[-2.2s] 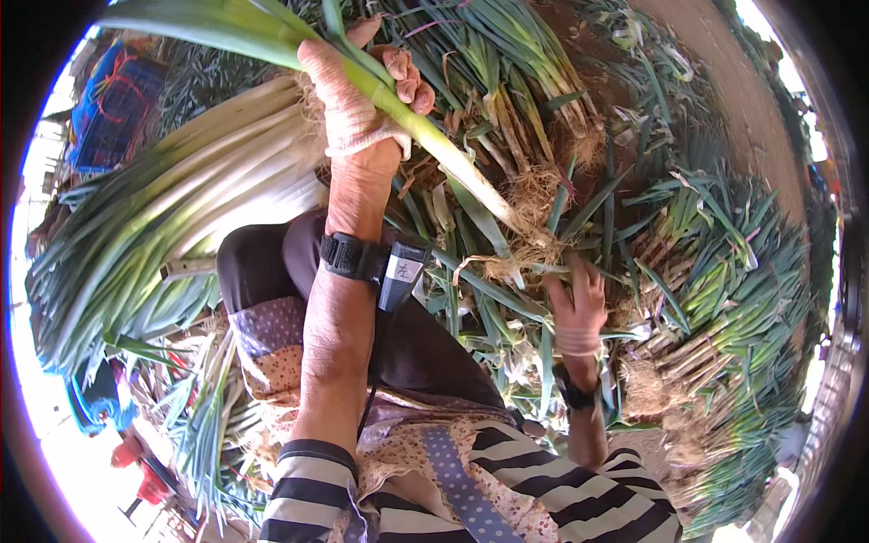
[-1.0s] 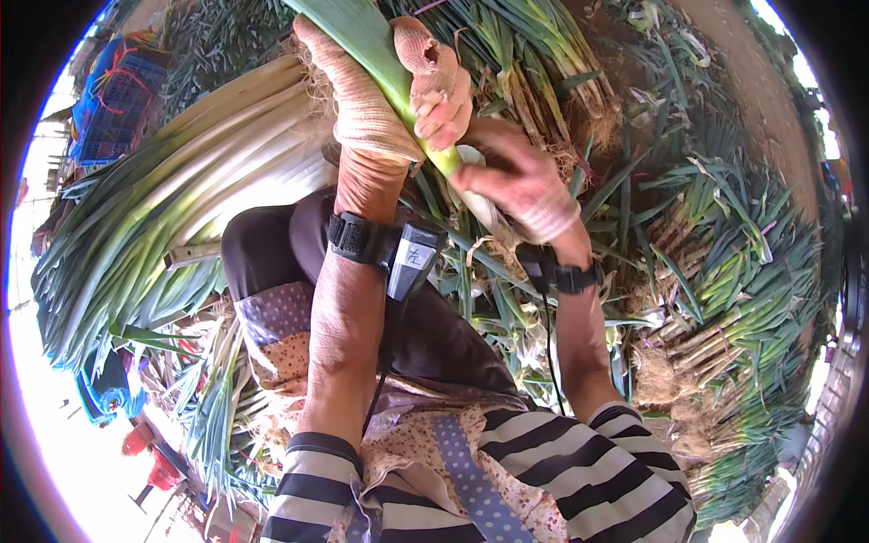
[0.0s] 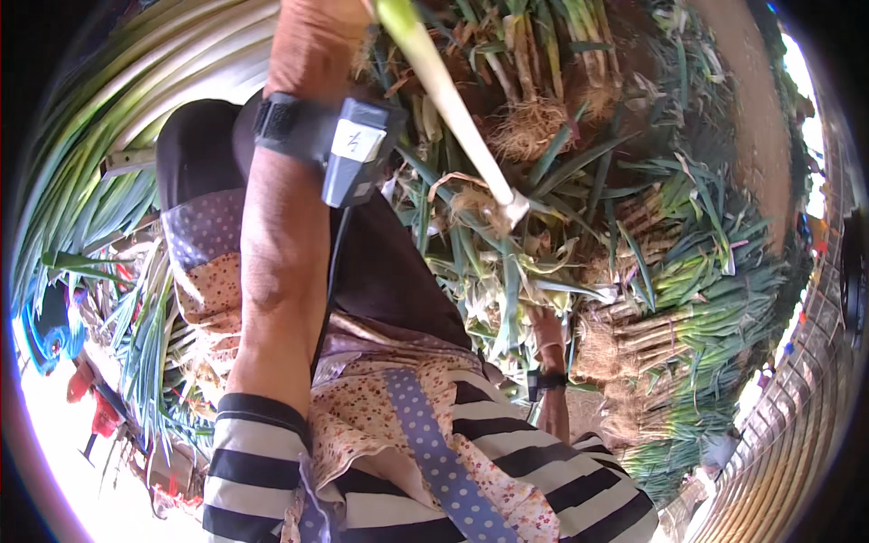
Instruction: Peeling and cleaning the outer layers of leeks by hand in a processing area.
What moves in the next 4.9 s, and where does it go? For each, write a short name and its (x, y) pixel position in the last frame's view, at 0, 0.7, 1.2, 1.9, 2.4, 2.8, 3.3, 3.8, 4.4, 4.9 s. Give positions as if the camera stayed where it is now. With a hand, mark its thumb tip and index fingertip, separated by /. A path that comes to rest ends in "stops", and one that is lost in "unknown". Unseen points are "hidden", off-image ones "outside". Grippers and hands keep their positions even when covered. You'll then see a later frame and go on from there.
slender leek: (403, 24) (423, 12) (415, 13) (418, 7) (433, 20) (418, 26) (293, 33) (36, 326) (113, 307) hidden
long leek with green leaves: hidden hidden hidden hidden hidden hidden hidden (483, 44) (469, 16) (480, 35)
right hand: (524, 313)/(533, 304) (529, 256)/(518, 253) (545, 352)/(539, 351) (493, 179)/(515, 189) (543, 254)/(569, 238) (510, 217)/(524, 217) (424, 193)/(465, 150) (494, 143)/(502, 130) (494, 93)/(511, 96) (484, 133)/(502, 132)

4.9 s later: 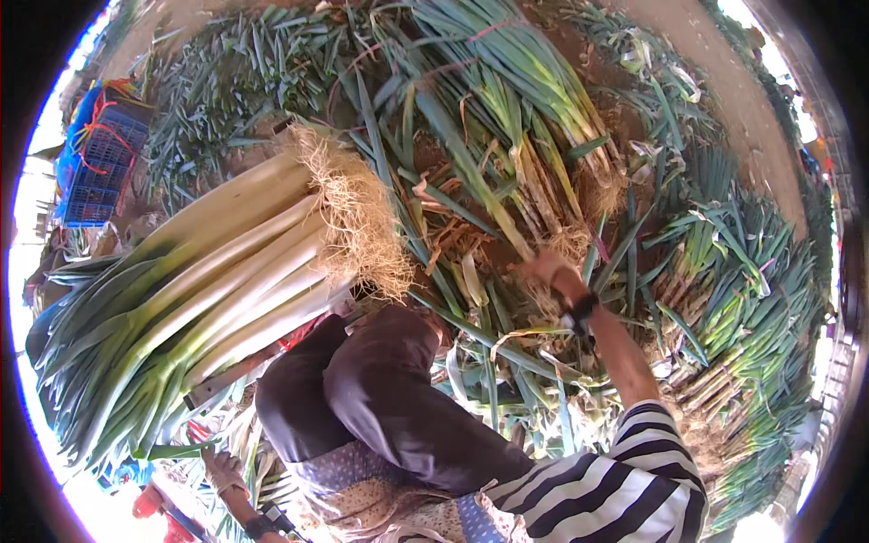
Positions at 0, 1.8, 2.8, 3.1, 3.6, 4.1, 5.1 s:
long leek with green leaves: (475, 183) (587, 154) (486, 204) (487, 206) (505, 254) (492, 268) (426, 296)
left hand: (195, 463)/(204, 456) (598, 232)/(589, 215) (523, 211)/(548, 201) (453, 229)/(526, 230) (407, 235)/(535, 222) (503, 259)/(551, 286) (369, 247)/(456, 261)
right hand: (507, 275)/(521, 262) (549, 286)/(557, 269) (555, 255)/(561, 237) (502, 229)/(503, 218) (550, 291)/(582, 266) (519, 239)/(518, 216) (579, 379)/(590, 365)

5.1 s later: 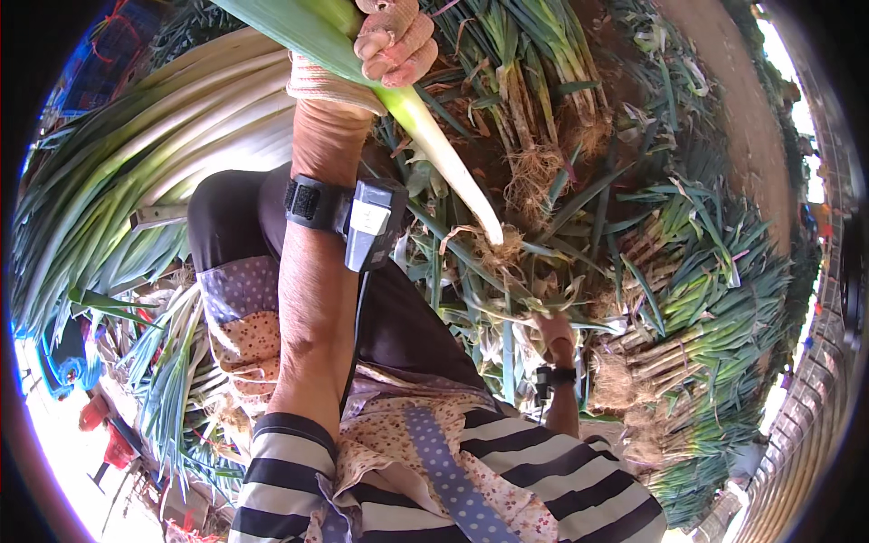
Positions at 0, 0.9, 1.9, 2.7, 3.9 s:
long leek with green leaves: (387, 88) (387, 30) (400, 72) (384, 60) (386, 71)
left hand: outside outside outside/(418, 7) outside outside/(374, 11)
right hand: (538, 312)/(553, 304) (484, 136)/(487, 142) (468, 197)/(464, 174) (530, 315)/(539, 312) (526, 335)/(549, 313)

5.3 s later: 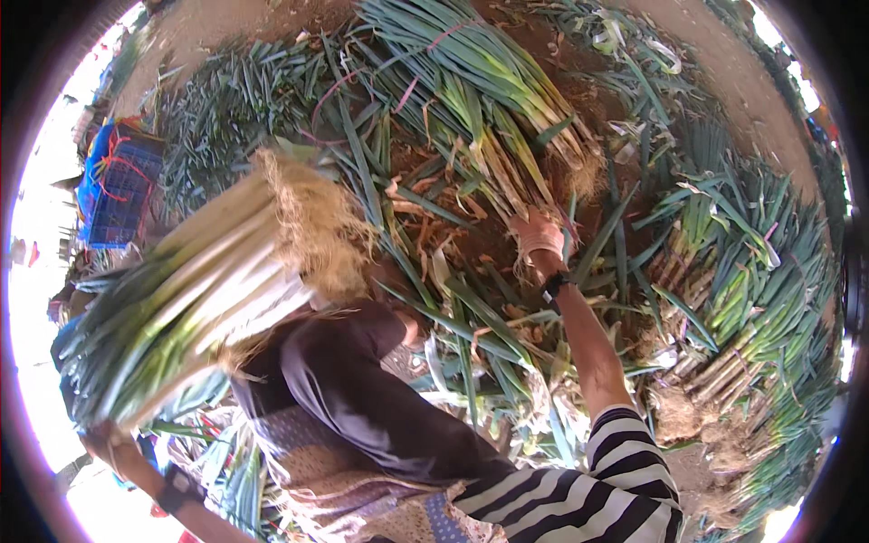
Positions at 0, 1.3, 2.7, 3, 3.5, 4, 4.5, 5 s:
thick leek with green leaves: (482, 149) (535, 234) (524, 190) (453, 227) (396, 230) (416, 219) (396, 235) (390, 233)
left hand: (87, 431)/(83, 415) (410, 292)/(421, 269) (461, 156)/(484, 175) (386, 144)/(457, 143) (295, 168)/(383, 150) (370, 154)/(404, 142) (343, 161)/(401, 146) (299, 177)/(402, 166)
right hand: (514, 224)/(526, 213) (580, 402)/(598, 381) (574, 392)/(604, 365) (537, 391)/(554, 360) (582, 282)/(568, 289) (559, 279)/(555, 263) (481, 347)/(474, 354) (434, 278)/(450, 259)

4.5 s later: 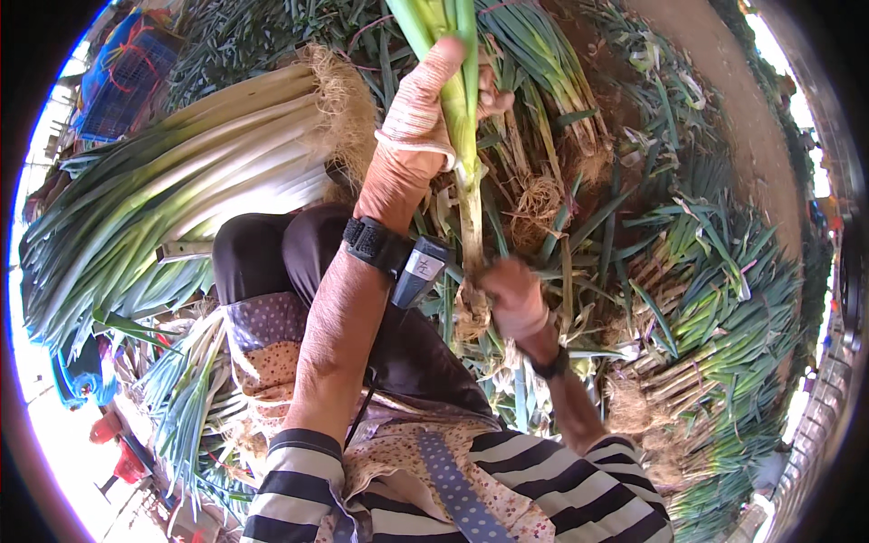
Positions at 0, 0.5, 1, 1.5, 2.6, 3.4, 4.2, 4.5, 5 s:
thick leek with green leaves: (462, 129) (463, 121) (443, 124) (437, 115) (422, 150) (422, 131) (442, 126) (498, 97) (492, 93)
left hand: (449, 44)/(488, 58) (416, 35)/(491, 71) (355, 29)/(458, 60) (365, 45)/(472, 83) (381, 42)/(426, 79) (352, 27)/(434, 53) (386, 46)/(470, 65) (445, 37)/(497, 52) (490, 92)/(496, 84)
right hand: (488, 273)/(481, 278) (470, 187)/(488, 175) (535, 332)/(546, 326) (464, 165)/(464, 142) (500, 262)/(503, 262) (490, 257)/(499, 262) (497, 269)/(503, 239) (505, 227)/(533, 215) (524, 223)/(555, 216)

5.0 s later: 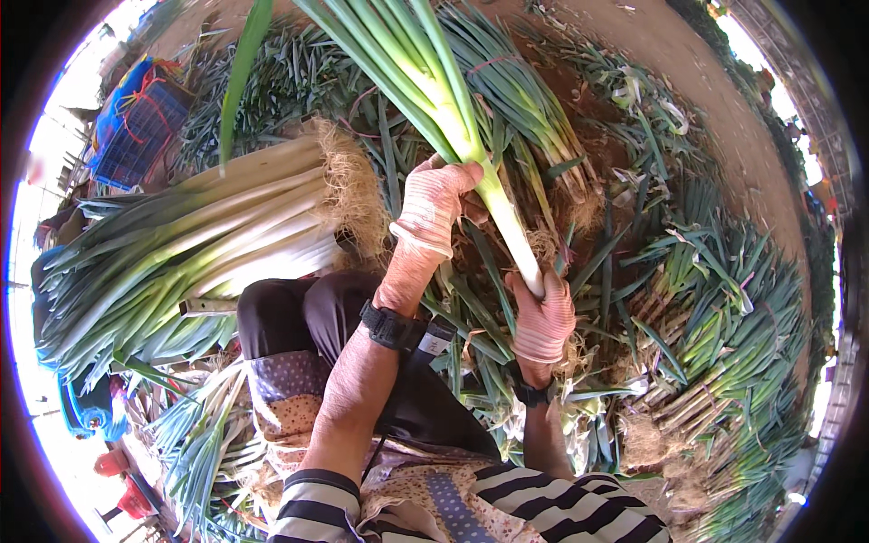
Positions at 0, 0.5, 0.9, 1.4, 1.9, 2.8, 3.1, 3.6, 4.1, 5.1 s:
thick leek with green leaves: (475, 163) (468, 149) (441, 169) (458, 173) (453, 181) (423, 182) (409, 191) (398, 213) (409, 225) (397, 206)
left hand: (472, 165)/(478, 155) (518, 261)/(531, 254) (396, 125)/(482, 120) (450, 140)/(465, 132) (438, 127)/(446, 121) (402, 139)/(438, 151) (333, 142)/(418, 154) (299, 144)/(392, 148) (315, 119)/(411, 109) (308, 113)/(360, 117)
right hand: (515, 278)/(542, 268) (508, 317)/(507, 295) (493, 314)/(512, 289) (465, 245)/(505, 193) (527, 324)/(537, 280) (488, 209)/(508, 190) (491, 236)/(501, 217) (512, 297)/(518, 291) (500, 305)/(500, 309) (496, 353)/(520, 323)

